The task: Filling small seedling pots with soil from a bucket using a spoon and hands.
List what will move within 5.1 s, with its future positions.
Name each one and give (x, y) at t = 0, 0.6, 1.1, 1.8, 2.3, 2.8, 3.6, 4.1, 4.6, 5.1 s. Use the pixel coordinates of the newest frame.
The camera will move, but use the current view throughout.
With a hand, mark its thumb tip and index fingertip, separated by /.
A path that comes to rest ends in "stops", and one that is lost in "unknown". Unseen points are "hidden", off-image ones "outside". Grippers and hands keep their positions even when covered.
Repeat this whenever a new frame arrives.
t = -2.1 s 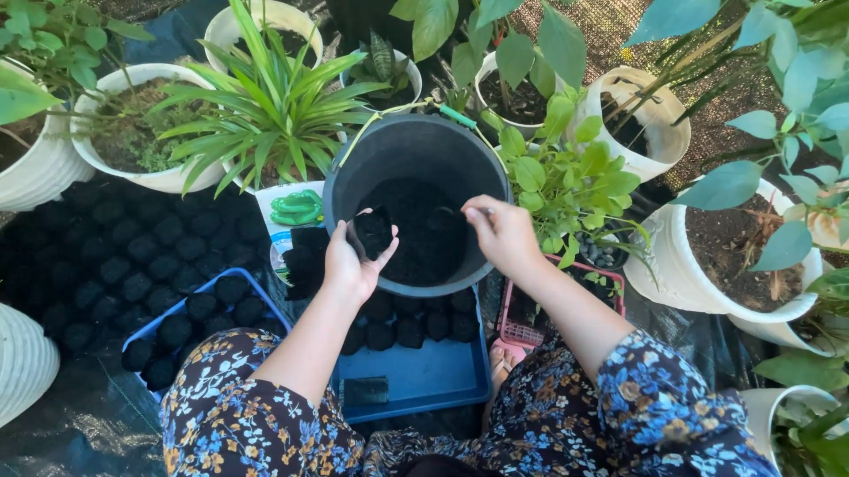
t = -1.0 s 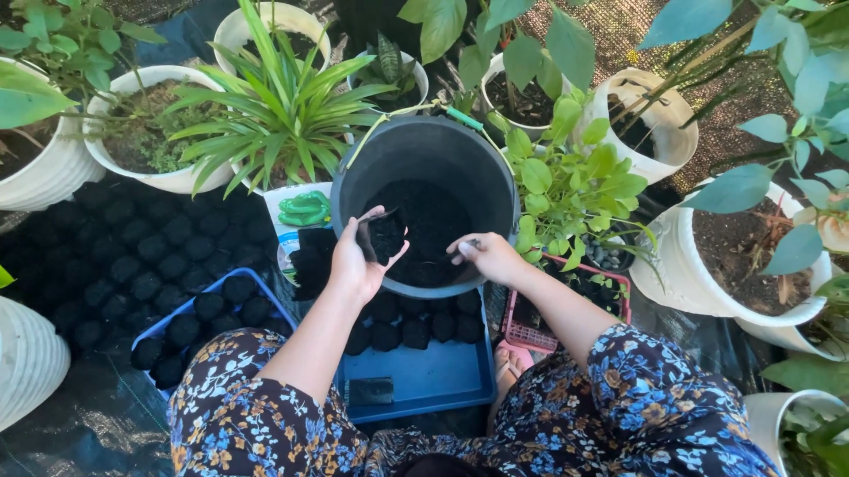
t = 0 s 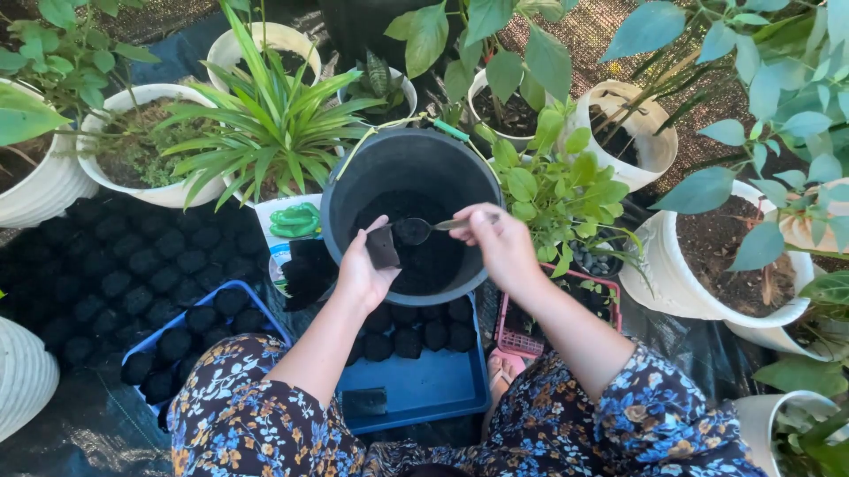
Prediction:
small black seedling pot: (383, 246) (390, 258) (392, 260) (391, 259) (391, 258) (394, 258) (391, 260) (394, 261) stops
metal spoon: (439, 227) (425, 253) (427, 251) (416, 256) (416, 257) (419, 257) (419, 260) (423, 258) (424, 264) (423, 267)
left hand: (364, 224)/(384, 209) (369, 228)/(398, 223) (374, 230)/(407, 227) (372, 227)/(407, 222) (375, 228)/(407, 223) (374, 229)/(406, 224) (373, 229)/(403, 225) (378, 227)/(406, 224) stops
right hand: (474, 212)/(455, 217) (457, 260)/(444, 263) (455, 260)/(443, 264) (443, 287)/(431, 277) (450, 287)/(435, 279) (448, 277)/(433, 274) (446, 272)/(434, 276) stops

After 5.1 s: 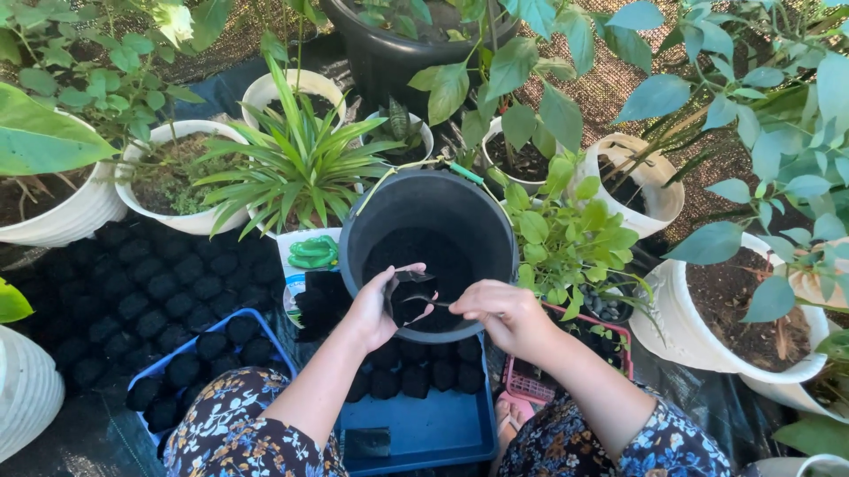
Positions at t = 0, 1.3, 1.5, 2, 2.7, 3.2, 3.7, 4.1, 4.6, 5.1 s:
small black seedling pot: (410, 297) (410, 297) (409, 298) (407, 294) (399, 284) (393, 274) (402, 282) (394, 277) (398, 284) (404, 289)
metal spoon: (435, 303) (440, 298) (439, 297) (426, 305) (424, 286) (427, 278) (432, 287) (429, 286) (435, 284) (453, 278)
left hand: (395, 266)/(423, 264) (395, 267)/(425, 268) (396, 267)/(426, 268) (390, 266)/(423, 266) (377, 260)/(406, 251) (369, 258)/(393, 243) (377, 255)/(405, 244) (372, 255)/(400, 242) (377, 255)/(406, 244) (387, 258)/(417, 253)
right hand: (461, 305)/(451, 312) (469, 300)/(457, 307) (466, 301)/(456, 307) (450, 315)/(439, 320) (444, 320)/(437, 313) (446, 320)/(437, 311) (451, 311)/(442, 308) (442, 322)/(433, 312) (465, 287)/(454, 291) (477, 266)/(468, 271)

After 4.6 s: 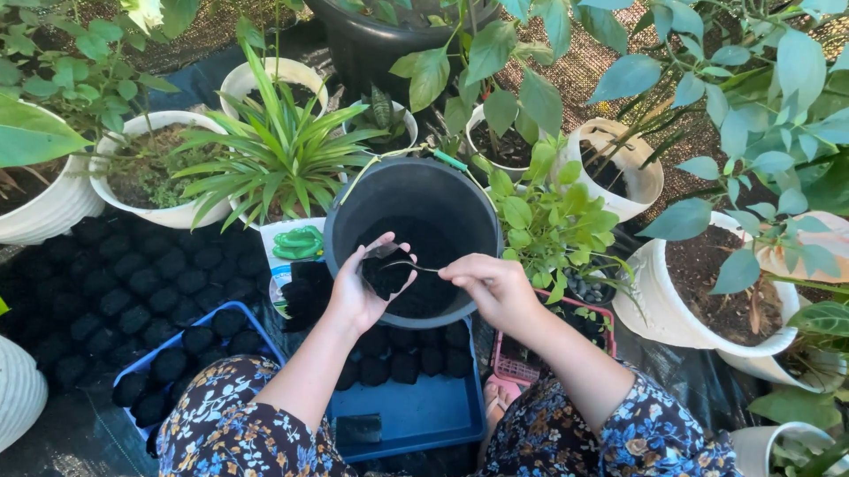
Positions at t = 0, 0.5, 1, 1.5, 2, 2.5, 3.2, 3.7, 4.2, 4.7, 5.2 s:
metal spoon: (422, 269) (440, 263) (446, 261) (447, 263) (429, 277) (425, 266) (422, 268) (419, 271) (422, 258) (419, 257) (418, 266)
left hand: (364, 243)/(392, 231) (374, 246)/(404, 241) (377, 248)/(408, 246) (381, 250)/(412, 251) (383, 250)/(415, 250) (378, 248)/(411, 246) (371, 248)/(399, 242) (366, 248)/(396, 242) (367, 247)/(396, 241) (359, 242)/(388, 233) (358, 243)/(387, 232)
right hand: (451, 272)/(441, 276) (464, 250)/(454, 256) (471, 244)/(462, 252) (471, 243)/(463, 253) (453, 266)/(444, 275) (451, 270)/(440, 273) (451, 277)/(438, 276) (452, 271)/(439, 273) (457, 259)/(444, 263) (453, 264)/(439, 262) (454, 267)/(440, 270)

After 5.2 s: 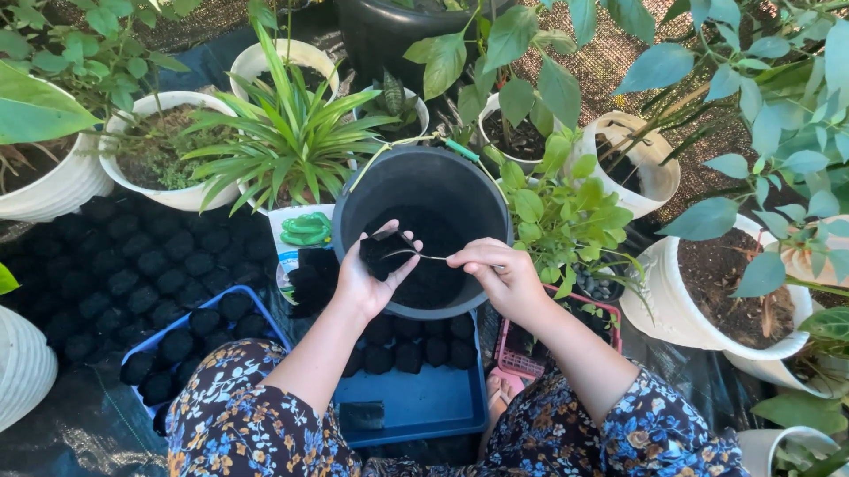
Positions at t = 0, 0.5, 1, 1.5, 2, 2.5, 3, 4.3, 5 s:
small black seedling pot: (385, 254) (378, 250) (362, 249) (365, 249) (379, 249) (382, 243) (381, 245) stops
metal spoon: (427, 257) (443, 222) (442, 248) (421, 274) (448, 277) (441, 289) (461, 279) (457, 280) (471, 245)
left hand: (366, 232)/(396, 221) (350, 236)/(379, 226) (332, 236)/(356, 221) (333, 233)/(356, 219) (351, 231)/(375, 219) (352, 227)/(377, 215) (351, 229)/(376, 218) (354, 229)/(379, 217) (357, 234)/(381, 222)
right hand: (464, 259)/(449, 261) (489, 230)/(469, 230) (452, 242)/(443, 242) (431, 271)/(424, 269) (468, 257)/(452, 264) (450, 280)/(438, 283) (474, 264)/(463, 274) (474, 259)/(462, 268) (535, 207)/(502, 223)

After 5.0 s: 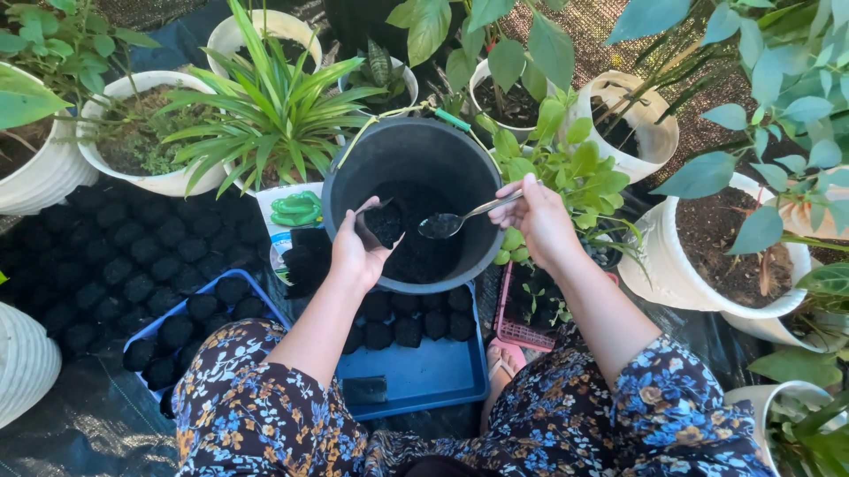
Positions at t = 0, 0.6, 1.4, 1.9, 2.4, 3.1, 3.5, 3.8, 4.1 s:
small black seedling pot: (381, 225) (392, 228) (395, 240) (393, 239) (394, 240) (365, 227) stops
metal spoon: (467, 216) (421, 235) (426, 226) (422, 231) (420, 224) (453, 199) (438, 239) (426, 258) (431, 261)
left hand: (351, 210)/(374, 197) (369, 208)/(401, 200) (372, 210)/(406, 210) (373, 212)/(404, 213) (374, 211)/(404, 214) (336, 211)/(356, 204) (342, 212)/(366, 203) stops
right hand: (531, 174)/(498, 192) (439, 250)/(429, 254) (461, 224)/(448, 231) (458, 225)/(448, 230) (448, 224)/(438, 230) (484, 189)/(469, 190) (439, 234)/(434, 234) (430, 253)/(424, 252) (437, 255)/(429, 256)

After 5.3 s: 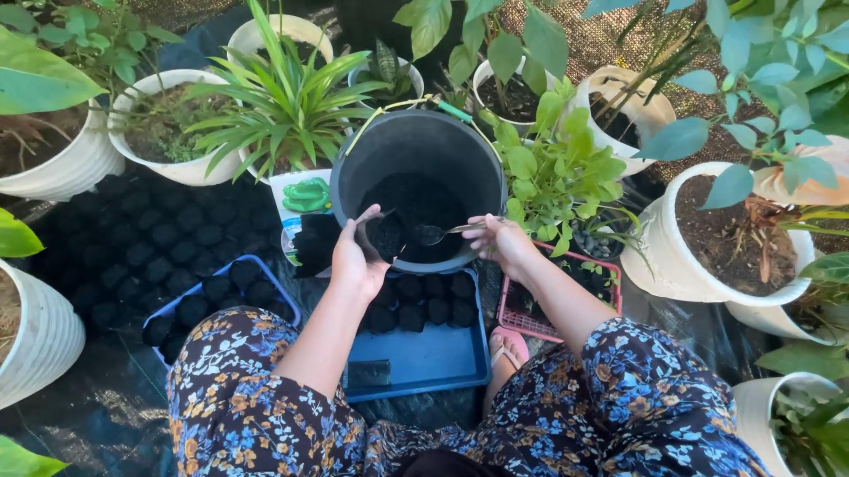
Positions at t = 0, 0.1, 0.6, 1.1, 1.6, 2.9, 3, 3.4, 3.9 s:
small black seedling pot: (382, 236) (377, 228) (363, 214) (363, 216) (364, 222) (395, 232) stops
metal spoon: (450, 232) (452, 229) (447, 247) (453, 248) (450, 247) (435, 209) (434, 209) (435, 217) (432, 209)
left hand: (352, 217)/(377, 203) (347, 212)/(371, 199) (333, 199)/(357, 186) (336, 200)/(359, 188) (336, 206)/(360, 195) (373, 203)/(408, 206) stops
right hand: (487, 215)/(469, 219) (489, 214)/(470, 218) (469, 237)/(453, 237) (481, 227)/(465, 234) (485, 219)/(466, 229) (474, 190)/(460, 198) (480, 187)/(462, 195) (473, 191)/(458, 203) (474, 185)/(457, 196)

